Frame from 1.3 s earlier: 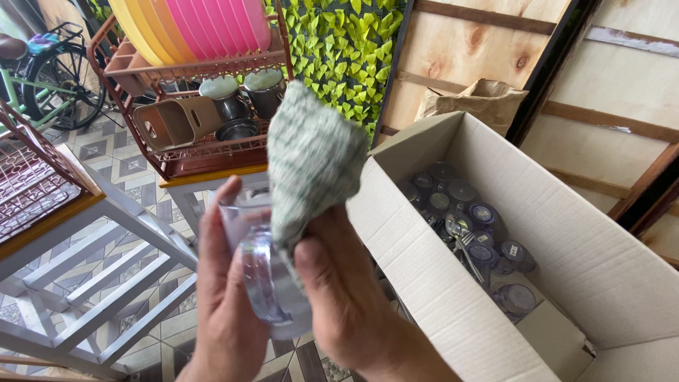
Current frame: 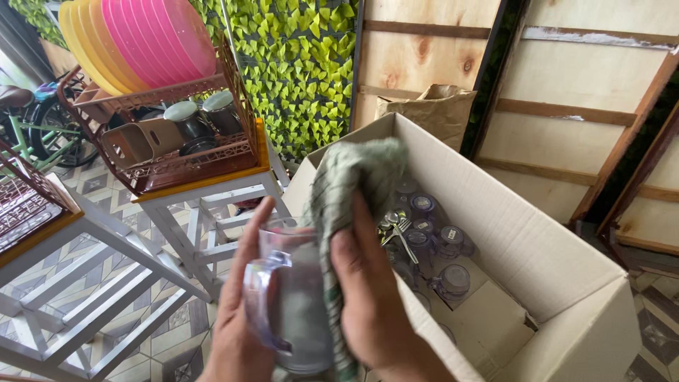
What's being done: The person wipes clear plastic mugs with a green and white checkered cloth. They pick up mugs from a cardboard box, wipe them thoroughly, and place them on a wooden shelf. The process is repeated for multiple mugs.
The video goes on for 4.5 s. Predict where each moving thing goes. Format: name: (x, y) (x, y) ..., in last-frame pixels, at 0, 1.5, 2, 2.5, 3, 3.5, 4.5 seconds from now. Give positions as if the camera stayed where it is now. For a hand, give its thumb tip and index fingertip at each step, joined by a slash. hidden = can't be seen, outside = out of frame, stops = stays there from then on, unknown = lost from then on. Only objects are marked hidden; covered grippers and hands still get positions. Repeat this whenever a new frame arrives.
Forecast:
clear plastic mug with red label: (292, 297) (287, 232) (275, 208) (245, 203) (211, 206) (223, 218) (113, 182)
green and white checkered cloth: (348, 207) (343, 186) (330, 198) (287, 194) (248, 175) (266, 167) (168, 165)
left hand: (273, 268)/(265, 205) (247, 196)/(271, 167) (237, 187)/(241, 154) (210, 169)/(233, 150) (209, 201)/(194, 153) (227, 210)/(216, 163) (89, 179)/(62, 140)
right hand: (352, 241)/(348, 193) (327, 246)/(349, 196) (300, 254)/(335, 199) (254, 229)/(298, 189) (229, 198)/(260, 162) (250, 226)/(278, 180) (126, 231)/(190, 172)

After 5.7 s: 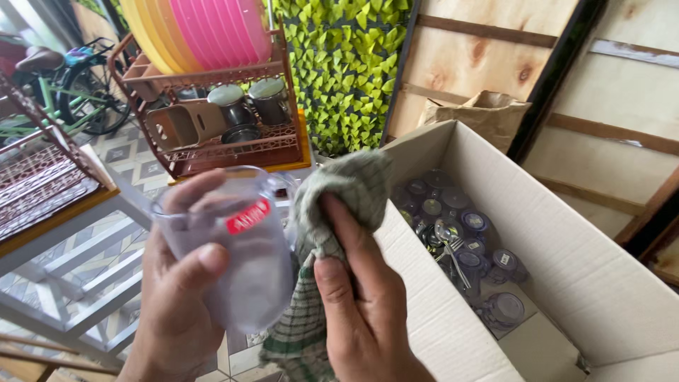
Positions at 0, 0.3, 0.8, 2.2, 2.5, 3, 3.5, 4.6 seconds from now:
clear plastic mug with red label: (231, 249) (233, 313) (80, 307) (81, 263) (186, 274) (358, 333) (355, 329) (177, 264)
green and white checkered cloth: (331, 228) (328, 340) (162, 322) (152, 302) (251, 339) (415, 361) (411, 310) (205, 286)
left hand: (214, 250)/(215, 179) (223, 347)/(233, 236) (31, 312)/(107, 237) (56, 279)/(105, 205) (220, 300)/(169, 207) (398, 346)/(341, 258) (398, 356)/(330, 264) (192, 284)/(180, 218)
right hand: (315, 257)/(320, 193) (285, 264)/(275, 229) (151, 259)/(130, 222) (159, 238)/(158, 230) (258, 250)/(263, 243) (415, 297)/(417, 271) (404, 300)/(402, 270) (217, 247)/(191, 193)

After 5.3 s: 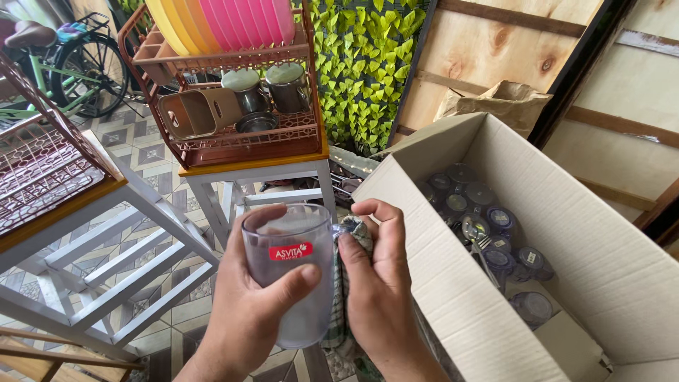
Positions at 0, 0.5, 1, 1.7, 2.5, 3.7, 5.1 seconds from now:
clear plastic mug with red label: (291, 272) (431, 296) (430, 269) (349, 269) (516, 291) (295, 178) (406, 206)
green and white checkered cloth: (342, 292) (507, 298) (493, 305) (390, 316) (543, 300) (351, 202) (433, 250)
left hand: (313, 271)/(283, 213) (413, 255)/(430, 246) (475, 297)/(398, 210) (383, 289)/(331, 211) (535, 332)/(499, 232) (269, 155)/(289, 138) (455, 246)/(362, 161)
right hand: (348, 233)/(355, 211) (517, 236)/(487, 210) (505, 185)/(470, 186) (423, 228)/(399, 214) (513, 223)/(495, 207) (369, 215)/(387, 158) (468, 196)/(429, 183)

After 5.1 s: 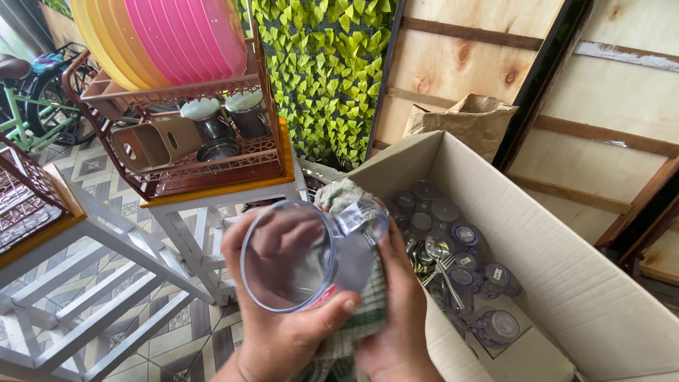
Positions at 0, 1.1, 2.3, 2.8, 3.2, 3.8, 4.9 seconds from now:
clear plastic mug with red label: (306, 257) (378, 283) (234, 223) (275, 235) (303, 230) (307, 250) (443, 303)
green and white checkered cloth: (359, 292) (417, 249) (272, 249) (305, 263) (303, 236) (301, 239) (437, 286)
left hand: (354, 299)/(263, 210) (368, 289)/(355, 232) (209, 217)/(251, 205) (253, 238)/(290, 226) (283, 236)/(302, 218) (290, 265)/(318, 232) (455, 256)/(424, 225)
right hand: (390, 234)/(358, 218) (450, 246)/(429, 190) (257, 268)/(263, 243) (316, 319)/(297, 282) (324, 323)/(312, 276) (296, 307)/(294, 252) (431, 361)/(443, 296)

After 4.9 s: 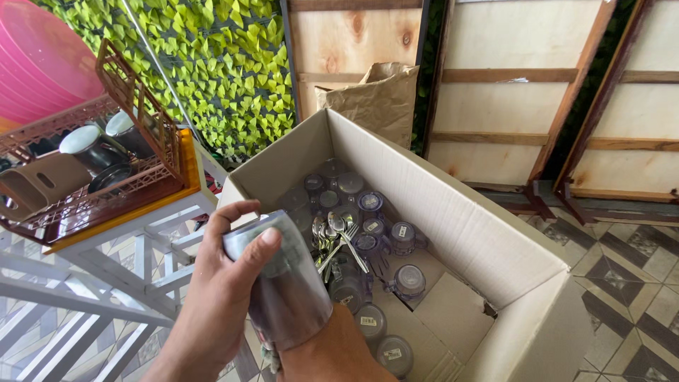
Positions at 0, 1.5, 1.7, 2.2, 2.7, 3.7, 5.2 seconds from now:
clear plastic mug with red label: (278, 280) outside outside outside outside outside outside
green and white checkered cloth: (272, 265) outside outside outside outside outside outside
left hand: (269, 233)/(260, 208) outside/(23, 364) outside outside outside outside outside
right hand: (273, 339)/(273, 274) outside outside outside outside outside outside

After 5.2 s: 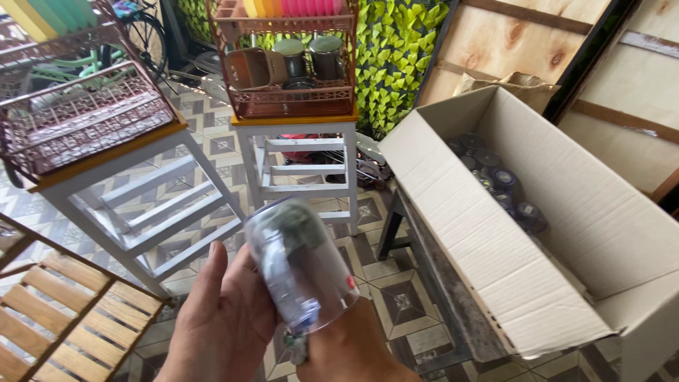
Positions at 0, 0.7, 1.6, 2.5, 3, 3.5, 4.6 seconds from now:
clear plastic mug with red label: (301, 265) (236, 329) (295, 372) outside outside outside outside
green and white checkered cloth: (295, 246) (231, 342) outside outside outside (27, 264) outside
left hand: (215, 256)/(283, 240) (181, 245)/(244, 230) outside/(275, 343) outside outside outside outside
right hand: (298, 316)/(291, 251) (244, 365)/(235, 296) outside outside outside (63, 235)/(34, 232) outside

